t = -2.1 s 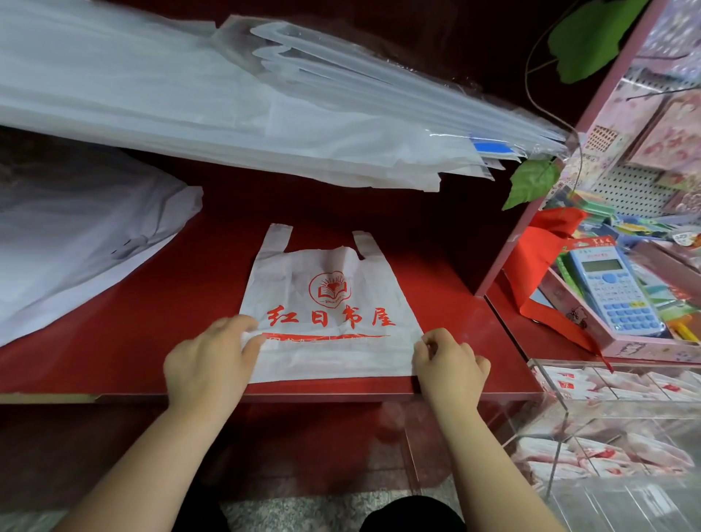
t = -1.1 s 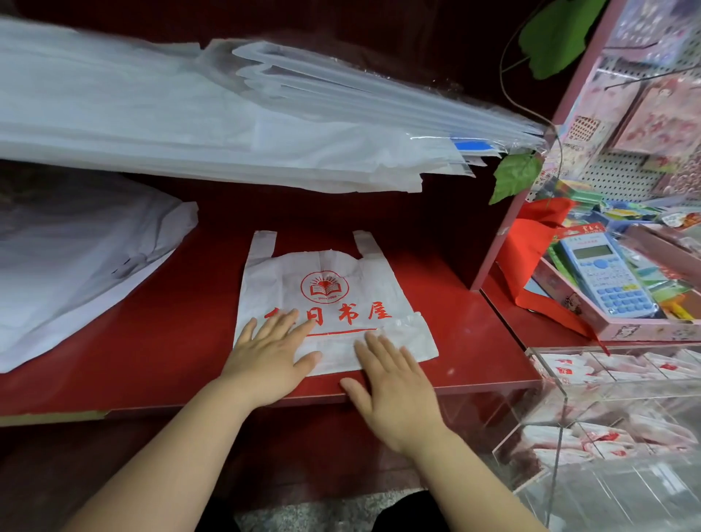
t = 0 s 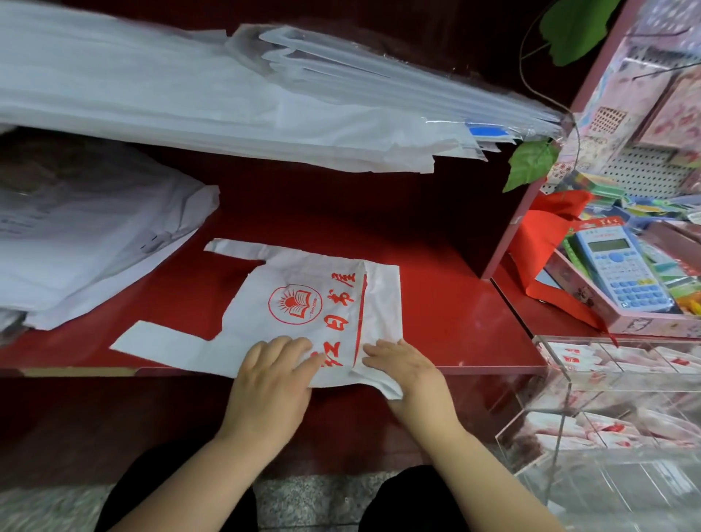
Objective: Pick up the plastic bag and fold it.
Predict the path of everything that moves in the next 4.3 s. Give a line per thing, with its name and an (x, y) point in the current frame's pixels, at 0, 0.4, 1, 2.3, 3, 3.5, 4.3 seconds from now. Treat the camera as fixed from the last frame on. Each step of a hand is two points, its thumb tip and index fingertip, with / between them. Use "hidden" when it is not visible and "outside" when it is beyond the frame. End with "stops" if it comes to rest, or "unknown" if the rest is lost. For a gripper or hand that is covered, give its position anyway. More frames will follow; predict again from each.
white plastic bag with red print: (307, 318) (320, 314) (308, 316) (307, 319) (319, 310) (324, 308) (351, 327)
left hand: (301, 384)/(315, 365) (229, 340)/(239, 353) (194, 275)/(195, 278) (240, 312)/(235, 283) (379, 333)/(382, 301) (379, 336)/(389, 305) (382, 346)/(364, 299)
right hand: (358, 363)/(360, 369) (411, 332)/(418, 356) (402, 319)/(400, 328) (389, 348)/(379, 343) (391, 300)/(405, 311) (399, 310)/(403, 282) (427, 334)/(409, 338)

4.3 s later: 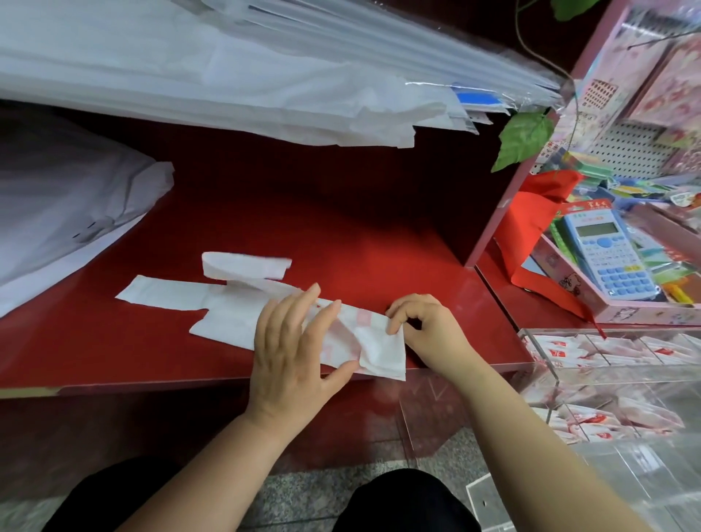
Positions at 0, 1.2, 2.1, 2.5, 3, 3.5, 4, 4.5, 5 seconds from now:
white plastic bag with red print: (322, 327) (279, 334) (254, 333) (301, 357) (355, 352) (356, 331) (360, 313) (361, 309) (345, 343)
left hand: (357, 349)/(335, 296) (261, 316)/(247, 277) (126, 399)/(163, 369) (220, 471)/(229, 406) (308, 396)/(329, 382) (333, 341)/(347, 347) (336, 309)/(340, 277) (372, 377)/(381, 312) (341, 393)/(345, 373)
right hand: (407, 330)/(387, 337) (379, 323)/(360, 300) (262, 359)/(270, 319) (325, 380)/(315, 380) (383, 401)/(373, 398) (387, 333)/(386, 343) (389, 322)/(392, 326) (401, 304)/(410, 287) (378, 386)/(357, 373)

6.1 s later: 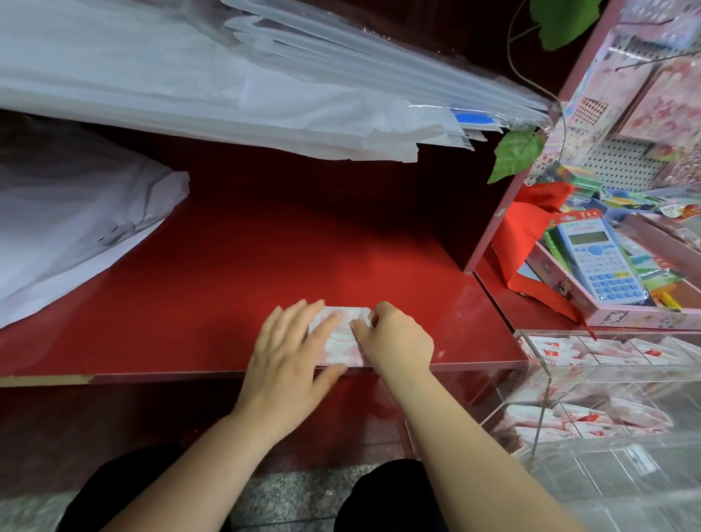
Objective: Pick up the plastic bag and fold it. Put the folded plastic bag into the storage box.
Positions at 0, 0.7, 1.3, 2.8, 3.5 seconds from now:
white plastic bag with red print: (341, 336) (339, 362) (520, 364) (677, 414) (664, 418)
left hand: (341, 358)/(331, 310) (316, 372)/(330, 363) (493, 367)/(507, 333) (636, 362)/(655, 350) (637, 361)/(657, 349)
right hand: (360, 313)/(370, 320) (327, 390)/(335, 341) (508, 367)/(507, 371) (694, 408)/(673, 405) (684, 414)/(658, 412)

